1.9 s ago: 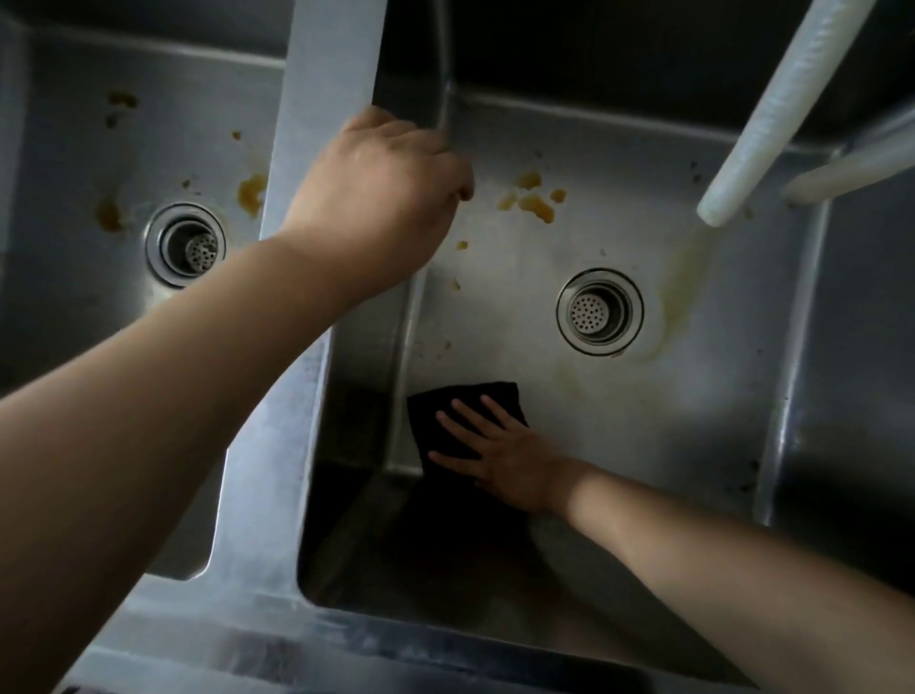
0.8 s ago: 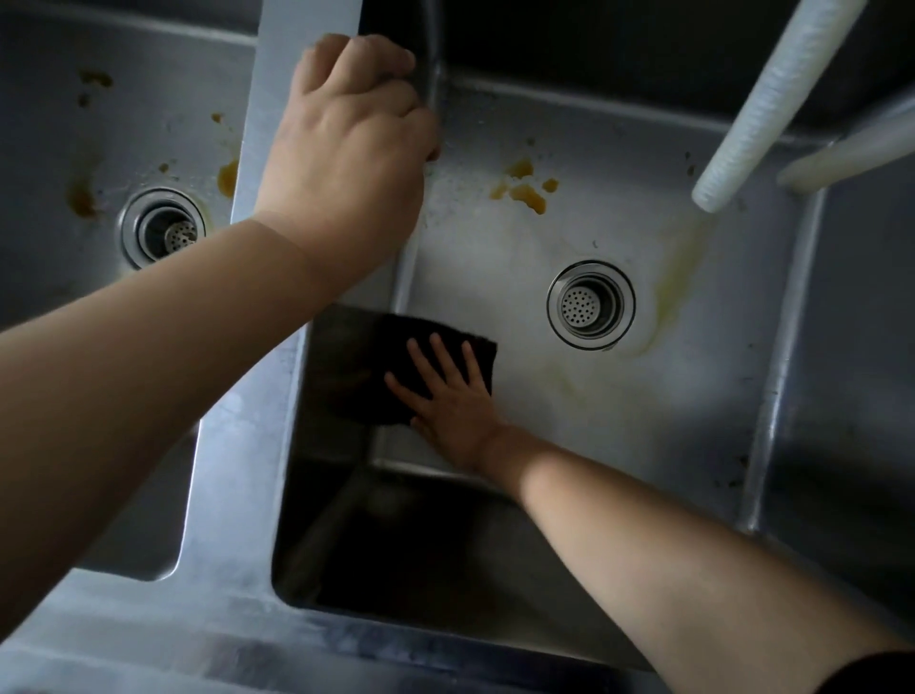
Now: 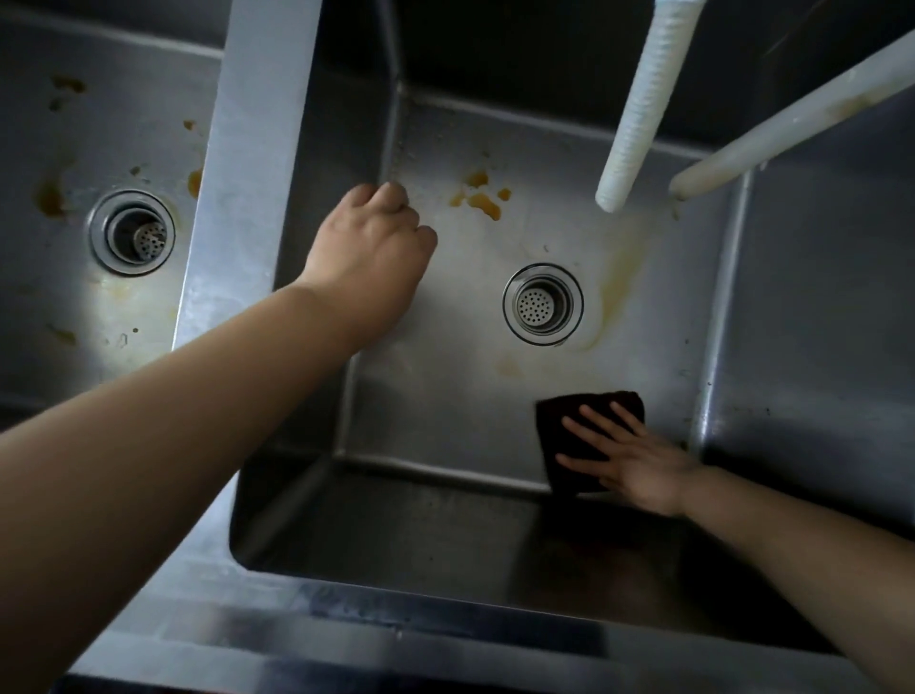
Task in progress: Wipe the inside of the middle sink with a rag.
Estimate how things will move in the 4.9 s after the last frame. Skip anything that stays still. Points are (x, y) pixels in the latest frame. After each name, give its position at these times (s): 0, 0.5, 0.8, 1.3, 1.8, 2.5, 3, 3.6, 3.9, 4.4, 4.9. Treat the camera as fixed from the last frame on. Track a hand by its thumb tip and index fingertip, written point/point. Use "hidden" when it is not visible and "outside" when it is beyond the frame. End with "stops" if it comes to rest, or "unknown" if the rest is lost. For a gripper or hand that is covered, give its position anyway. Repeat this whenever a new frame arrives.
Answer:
dark brown rag: (589, 441) (444, 382) (529, 372) (587, 395) (435, 421) (639, 482) (660, 471) (673, 403) (687, 320) (618, 367) (650, 258)
left hand: (402, 245)/(408, 235) (411, 300)/(416, 292) (433, 331)/(439, 308) (434, 364)/(453, 343) (412, 329)/(415, 324) (455, 356)/(465, 341) (460, 363)/(476, 311) (465, 354)/(476, 302) (462, 359)/(471, 300) (459, 372)/(469, 302) (459, 371)/(469, 299)
right hand: (596, 480)/(551, 450) (437, 417)/(403, 383) (518, 402)/(493, 363) (572, 434)/(547, 387) (448, 461)/(399, 450) (636, 520)/(611, 492) (621, 447)/(653, 468) (633, 381)/(680, 371) (635, 315)/(677, 286) (575, 371)/(595, 337) (607, 268)/(625, 229)

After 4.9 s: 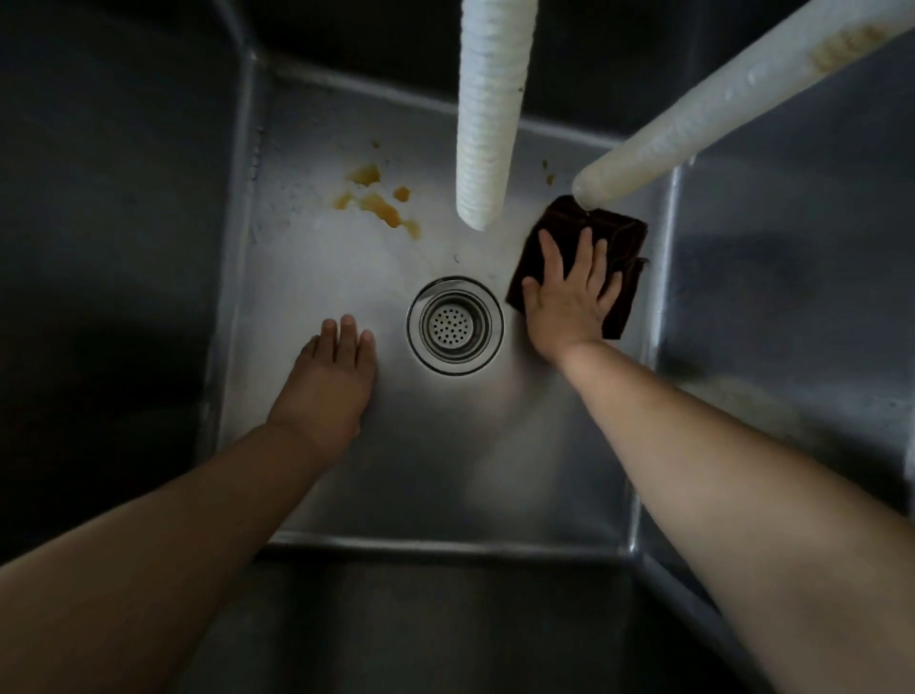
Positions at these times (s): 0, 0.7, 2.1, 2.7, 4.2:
dark brown rag: (578, 266) (637, 277) (633, 188) (450, 190) (354, 120)
left hand: (356, 415)/(363, 324) (359, 418)/(365, 324) (351, 393)/(358, 318) (349, 385)/(354, 316) (270, 348)/(268, 294)
right hand: (530, 279)/(548, 232) (588, 273)/(646, 243) (560, 222)/(609, 173) (416, 238)/(416, 170) (315, 162)/(296, 85)

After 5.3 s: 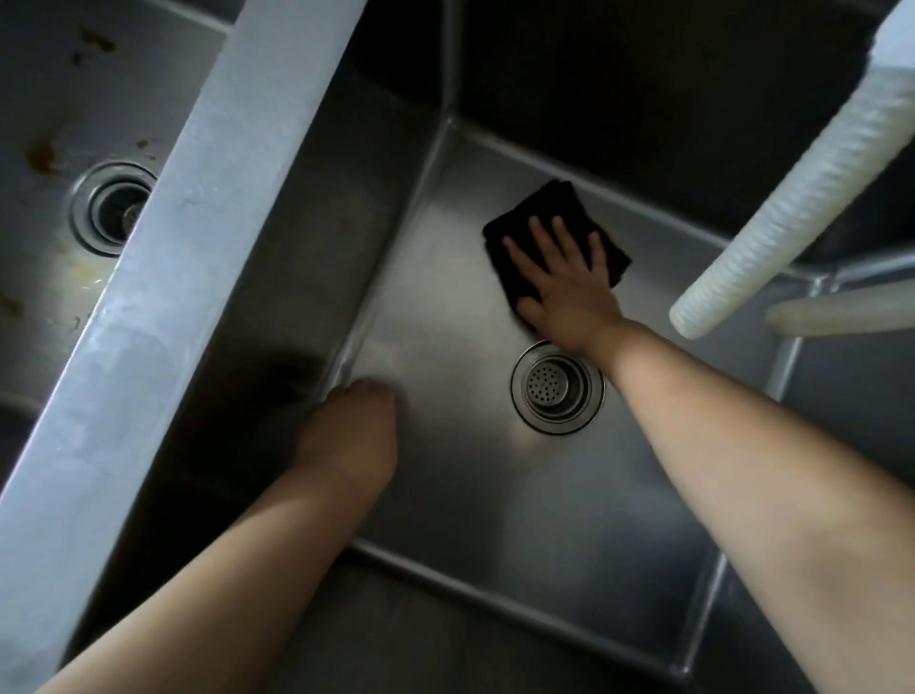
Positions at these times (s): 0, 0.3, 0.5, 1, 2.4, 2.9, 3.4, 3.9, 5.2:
dark brown rag: (555, 249) (598, 299) (535, 325) (467, 228) (677, 258) (608, 232) (774, 292) (750, 424) (328, 575)
left hand: (373, 407)/(382, 389) (390, 384)/(414, 341) (395, 339)/(421, 294) (328, 111)/(365, 125) (353, 120)/(357, 164) (479, 301)/(485, 285) (526, 365)/(528, 352) (518, 406)/(513, 386) (286, 292)/(293, 289)
right hand: (520, 302)/(509, 238) (552, 326)/(568, 273) (487, 368)/(481, 313) (424, 256)/(426, 209) (631, 243)/(674, 217) (578, 254)/(595, 205) (726, 303)/(777, 274) (736, 459)/(742, 425) (289, 560)/(308, 534)

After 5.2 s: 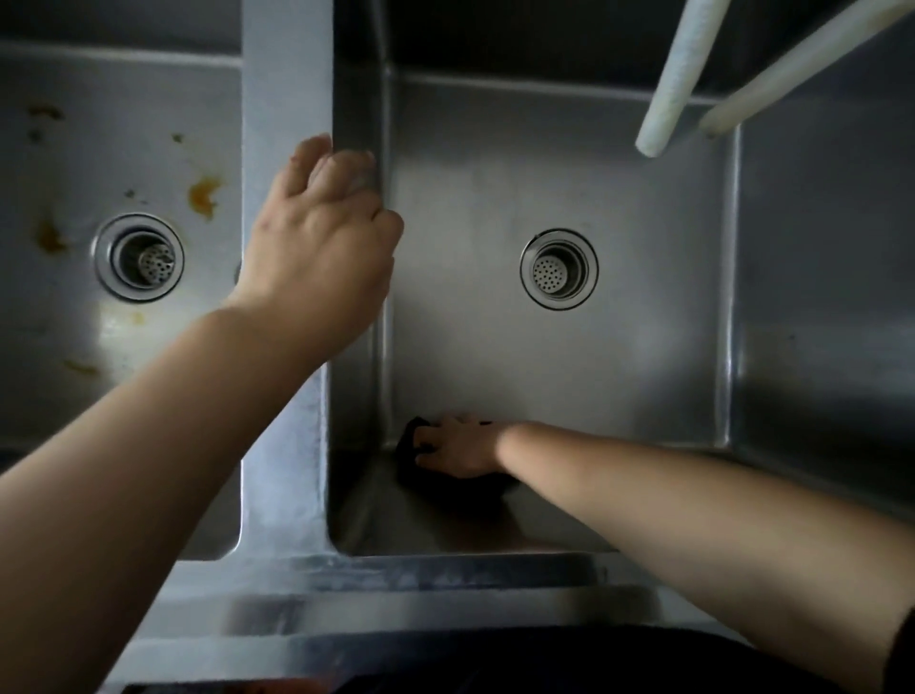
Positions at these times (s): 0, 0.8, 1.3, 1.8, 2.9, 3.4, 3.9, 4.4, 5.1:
dark brown rag: (443, 461) (584, 285) (567, 284) (577, 228) (599, 269) (616, 239) (515, 258) (613, 295) (543, 292)
left hand: (365, 233)/(362, 235) (491, 292)/(493, 276) (530, 292)/(543, 253) (531, 289)/(542, 259) (526, 301)/(543, 263) (519, 296)/(536, 256) (481, 294)/(481, 279) (469, 297)/(465, 276) (470, 313)/(468, 271)
right hand: (413, 458)/(414, 443) (576, 296)/(571, 272) (553, 305)/(551, 280) (583, 269)/(572, 271) (605, 275)/(593, 267) (620, 259)/(611, 241) (518, 291)/(504, 287) (621, 320)/(608, 312) (552, 323)/(538, 323)

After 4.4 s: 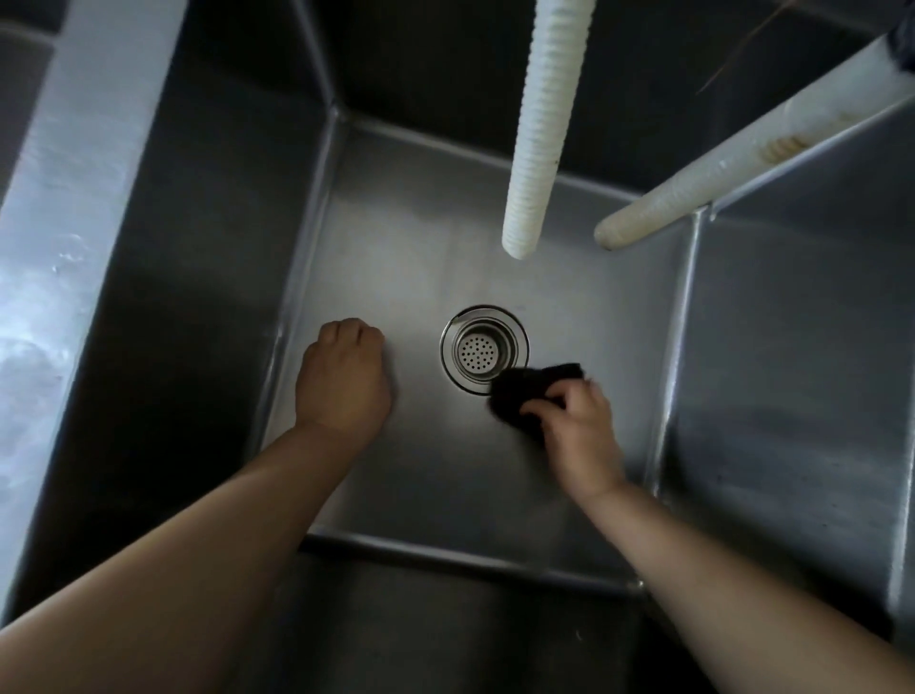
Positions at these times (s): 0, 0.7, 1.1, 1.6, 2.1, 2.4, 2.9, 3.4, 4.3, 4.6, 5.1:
dark brown rag: (532, 392) (456, 374) (559, 371) (486, 417) (502, 420) (490, 359) (518, 319) (505, 360) (590, 533) (581, 575) (385, 512)
left hand: (360, 366)/(366, 340) (365, 383)/(377, 334) (363, 383)/(374, 334) (362, 383)/(379, 336) (359, 392)/(375, 336) (359, 385)/(377, 334) (362, 388)/(377, 334) (361, 389)/(378, 338) (213, 454)/(272, 403) (103, 586)/(181, 493) (121, 555)/(191, 479)
right hand: (536, 422)/(524, 411) (457, 411)/(445, 407) (574, 396)/(554, 375) (484, 440)/(475, 421) (495, 444)/(500, 423) (475, 385)/(474, 363) (511, 347)/(495, 335) (496, 387)/(482, 370) (622, 544)/(605, 495) (616, 585)/(586, 523) (404, 538)/(382, 505)

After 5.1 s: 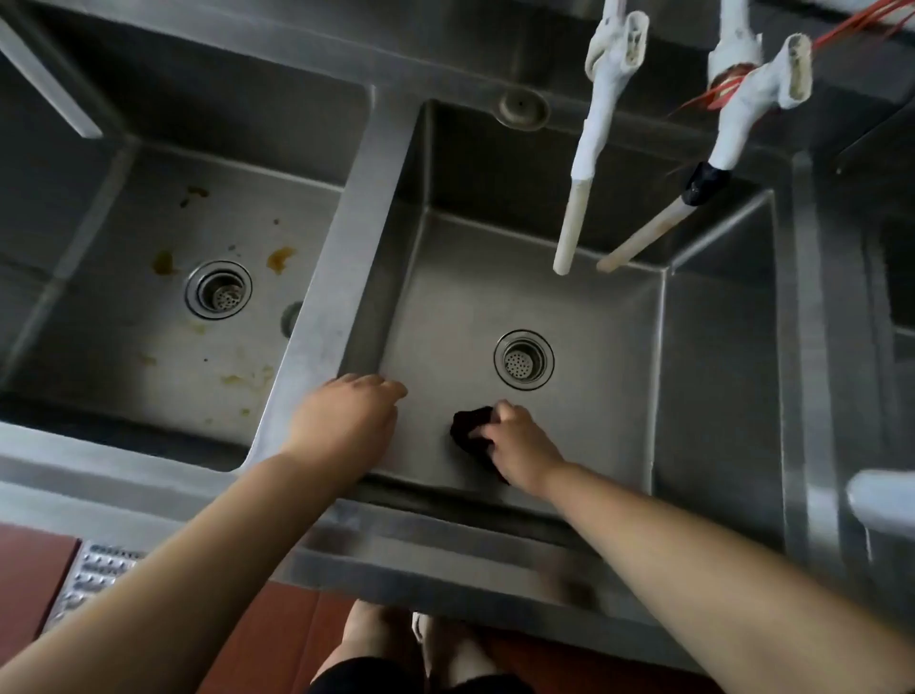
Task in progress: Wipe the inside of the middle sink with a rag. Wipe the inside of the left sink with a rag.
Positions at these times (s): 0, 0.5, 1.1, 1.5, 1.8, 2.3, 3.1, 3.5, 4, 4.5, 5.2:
dark brown rag: (475, 432) (468, 396) (561, 359) (589, 369) (564, 365) (295, 324) (192, 346) (229, 368) (260, 369) (189, 348) (246, 371)
left hand: (392, 393)/(408, 372) (423, 352)/(433, 346) (446, 356)/(455, 350) (438, 362)/(444, 355) (354, 379)/(351, 385) outside/(25, 399) outside (1, 281)/(37, 274) (7, 260)/(39, 256) outside outside/(17, 232)
right hand: (488, 444)/(471, 431) (472, 411)/(462, 393) (577, 368)/(568, 351) (599, 383)/(590, 361) (578, 383)/(564, 359) (329, 344)/(290, 321) (205, 342)/(195, 327) (241, 369)/(260, 335) (204, 404)/(253, 366) (117, 372)/(175, 335) (225, 392)/(244, 369)

